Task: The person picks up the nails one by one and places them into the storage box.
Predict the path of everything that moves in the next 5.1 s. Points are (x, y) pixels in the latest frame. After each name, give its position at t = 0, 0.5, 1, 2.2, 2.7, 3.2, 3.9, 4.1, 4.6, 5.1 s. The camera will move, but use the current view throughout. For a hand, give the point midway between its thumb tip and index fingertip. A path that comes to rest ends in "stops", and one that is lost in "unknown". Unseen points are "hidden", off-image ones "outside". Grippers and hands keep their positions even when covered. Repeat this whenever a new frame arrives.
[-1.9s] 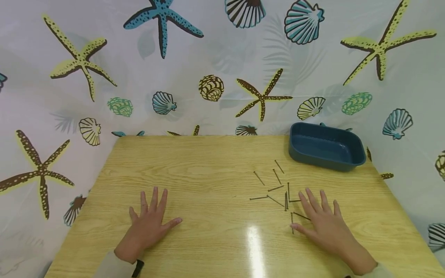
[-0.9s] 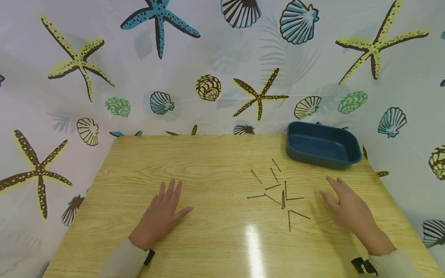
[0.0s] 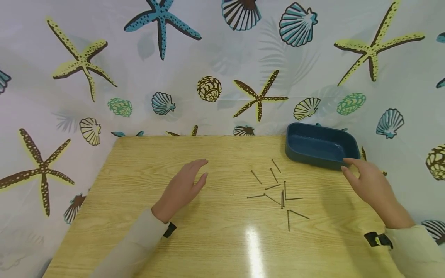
blue plastic storage box: (323, 146) (323, 146) (323, 146) (323, 146) (321, 145) (320, 145) (318, 144) (317, 145) (311, 144) (300, 143)
left hand: (209, 168) (228, 155) (252, 158) (288, 145) (292, 142) (286, 138) (286, 140) (285, 140) (278, 138) (268, 138)
right hand: (336, 163) (340, 154) (340, 150) (347, 142) (353, 143) (353, 145) (352, 144) (350, 144) (343, 143) (331, 141)

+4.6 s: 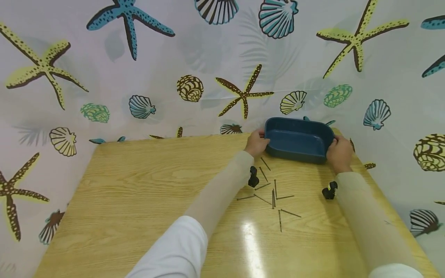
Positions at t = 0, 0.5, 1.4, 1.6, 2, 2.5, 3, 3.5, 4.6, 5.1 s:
blue plastic storage box: (299, 140) (288, 140) (270, 138) (267, 139) (255, 139) (244, 139) (235, 140) (220, 141) (195, 153) (192, 162)
left hand: (266, 135) (256, 136) (240, 137) (237, 138) (227, 139) (216, 141) (208, 142) (193, 146) (166, 158) (161, 166)
right hand: (331, 137) (320, 136) (301, 133) (298, 132) (287, 131) (275, 130) (266, 130) (251, 131) (229, 143) (227, 152)

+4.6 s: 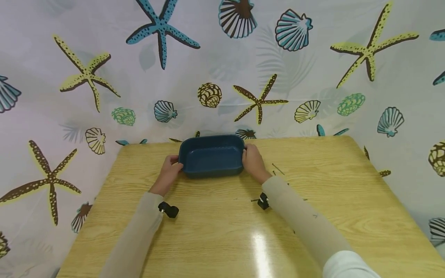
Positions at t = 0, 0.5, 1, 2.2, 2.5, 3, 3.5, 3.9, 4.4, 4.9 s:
blue plastic storage box: (211, 156) (208, 164) (206, 172) (205, 189) (205, 193) stops
left hand: (184, 159) (179, 167) (176, 176) (173, 192) (172, 196) (171, 197) (172, 191) (172, 181) stops
right hand: (244, 147) (242, 156) (241, 164) (243, 181) (243, 184) (242, 185) (242, 185) (253, 185) (274, 191) (273, 199)

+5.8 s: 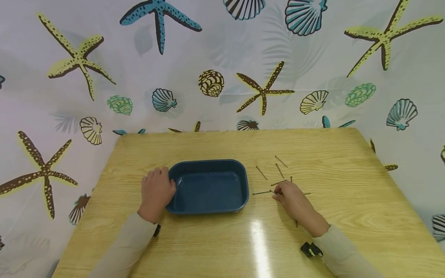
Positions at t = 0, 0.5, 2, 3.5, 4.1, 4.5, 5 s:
metal nail: (275, 193) (274, 194) (273, 191) (224, 194) (214, 200) (214, 203) (214, 207)
right hand: (273, 192) (273, 193) (272, 189) (227, 189) (216, 195) (216, 198) (217, 201)

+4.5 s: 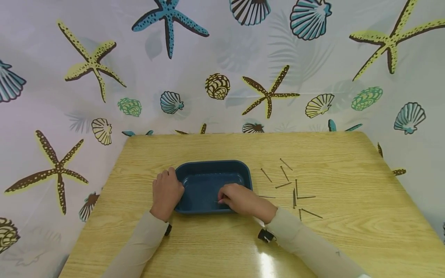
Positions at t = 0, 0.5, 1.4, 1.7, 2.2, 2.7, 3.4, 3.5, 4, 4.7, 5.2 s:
right hand: (221, 199) (222, 202) (222, 204) (223, 205) (223, 205) (220, 201) (257, 175) (263, 175) (272, 187) (265, 196) (265, 198)

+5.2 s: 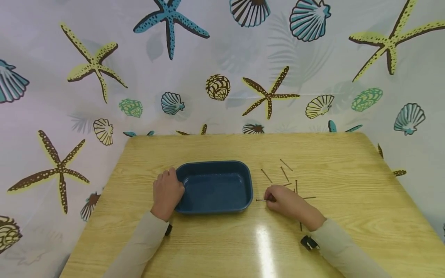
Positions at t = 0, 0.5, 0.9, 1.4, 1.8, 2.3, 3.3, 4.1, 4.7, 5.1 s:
metal nail: (264, 201) (266, 203) (268, 201) (271, 190) (265, 186) (253, 188) (228, 196) (217, 199) stops
right hand: (265, 198) (266, 200) (268, 198) (272, 189) (267, 186) (257, 189) (232, 194) (221, 195) stops

